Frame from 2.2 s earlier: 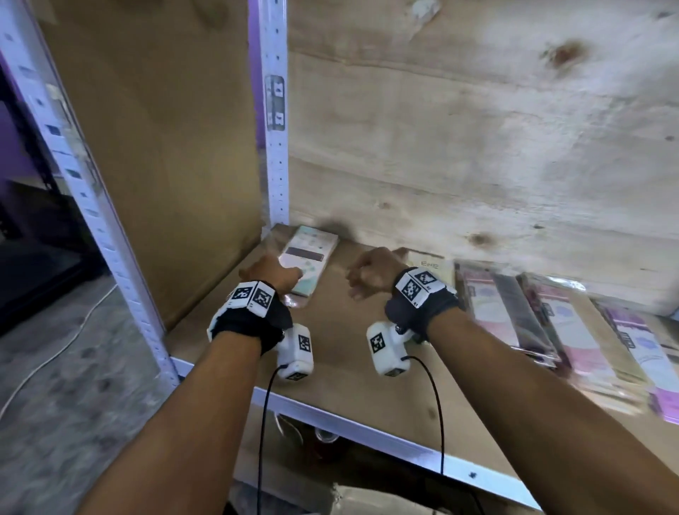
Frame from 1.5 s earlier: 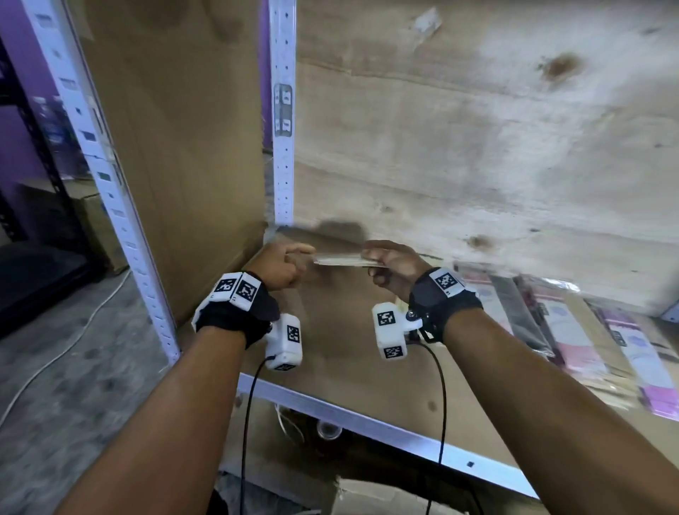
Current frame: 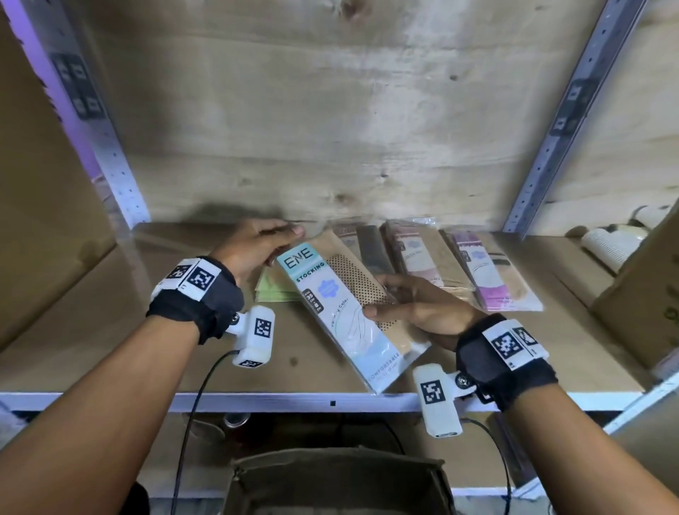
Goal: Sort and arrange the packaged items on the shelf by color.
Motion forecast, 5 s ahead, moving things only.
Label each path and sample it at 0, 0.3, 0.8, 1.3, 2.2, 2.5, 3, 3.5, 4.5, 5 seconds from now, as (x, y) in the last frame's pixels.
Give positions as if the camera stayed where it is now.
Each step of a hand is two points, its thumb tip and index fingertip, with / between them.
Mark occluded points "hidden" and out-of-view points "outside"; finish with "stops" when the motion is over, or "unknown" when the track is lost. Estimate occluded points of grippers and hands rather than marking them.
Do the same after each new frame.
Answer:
blue-labelled fishnet stocking pack: (348, 308) (349, 322) (346, 330) (351, 332) (366, 287) (375, 278) (455, 235) (500, 252) (492, 265) (492, 265)
left hand: (303, 229)/(305, 233) (305, 226)/(294, 255) (297, 226)/(275, 265) (280, 217)/(281, 264) (352, 300)/(352, 290) (359, 288)/(359, 276) (449, 268)/(437, 249) (505, 275)/(487, 259) (493, 181)/(459, 184) (270, 247)/(259, 250)
right hand: (368, 313)/(357, 290) (369, 313)/(357, 300) (362, 323)/(355, 309) (376, 322)/(364, 311) (380, 293)/(385, 286) (399, 313)/(392, 286) (480, 266)/(480, 250) (522, 284)/(532, 267) (529, 237)/(532, 227) (328, 243)/(326, 235)

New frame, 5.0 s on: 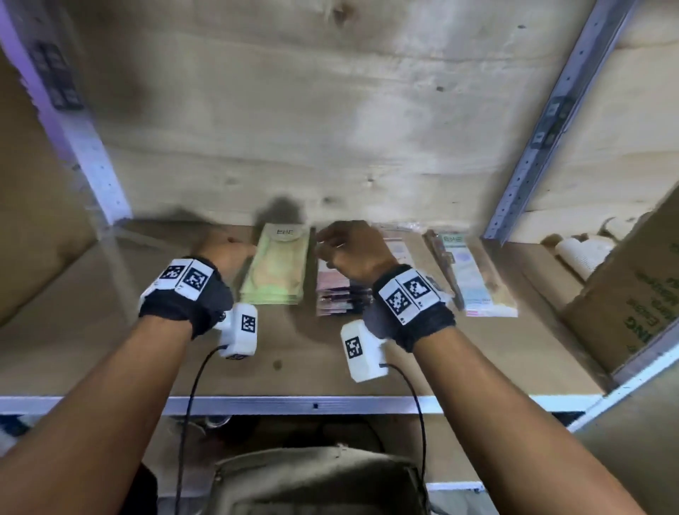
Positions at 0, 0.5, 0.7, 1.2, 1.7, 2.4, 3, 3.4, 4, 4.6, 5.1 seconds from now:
stack of green sock packs: (277, 263) (275, 264) (277, 264) (276, 264) (265, 267) (264, 263) (257, 261) stops
stack of black stocking packs: (339, 285) (339, 285) (339, 285) (339, 285) (339, 285) (339, 285) (342, 268) (340, 266) (335, 263) (342, 264) (342, 264)
left hand: (256, 250)/(245, 252) (268, 272)/(257, 269) (269, 273)/(255, 269) (267, 274)/(254, 270) (254, 278)/(240, 273) (250, 260)/(226, 251) (344, 265)/(336, 264) (348, 279)/(326, 274) (336, 274)/(319, 263) (350, 237)/(333, 223) (418, 262)/(398, 255)
right hand: (315, 249)/(313, 241) (291, 262)/(296, 261) (294, 265)/(297, 262) (293, 269)/(299, 259) (280, 275)/(288, 260) (282, 238)/(295, 225) (365, 265)/(374, 262) (358, 272)/(373, 268) (349, 271)/(360, 274) (395, 236)/(395, 243) (443, 269)/(441, 268)

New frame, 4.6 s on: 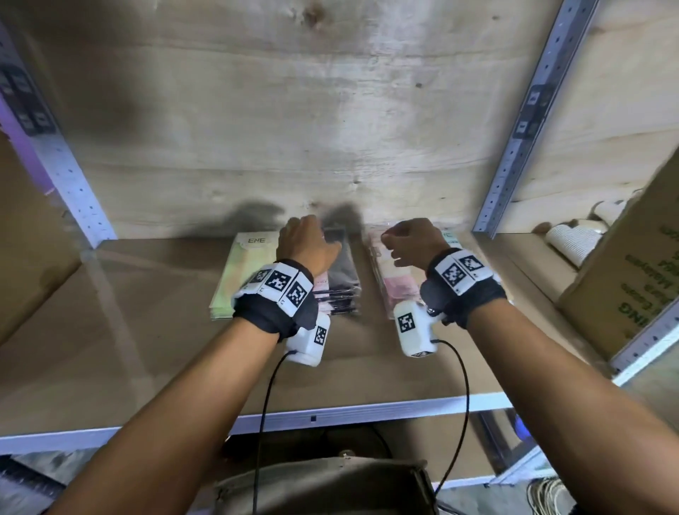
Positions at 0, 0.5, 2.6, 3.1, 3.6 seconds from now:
blue-labelled fishnet stocking pack: (463, 242) (463, 242) (480, 273) stops
left hand: (338, 242)/(319, 229) (409, 261)/(389, 256) unknown
right hand: (383, 238)/(384, 244) (435, 266)/(433, 266) (490, 274)/(492, 281) (491, 280)/(485, 276) (500, 276)/(493, 272)

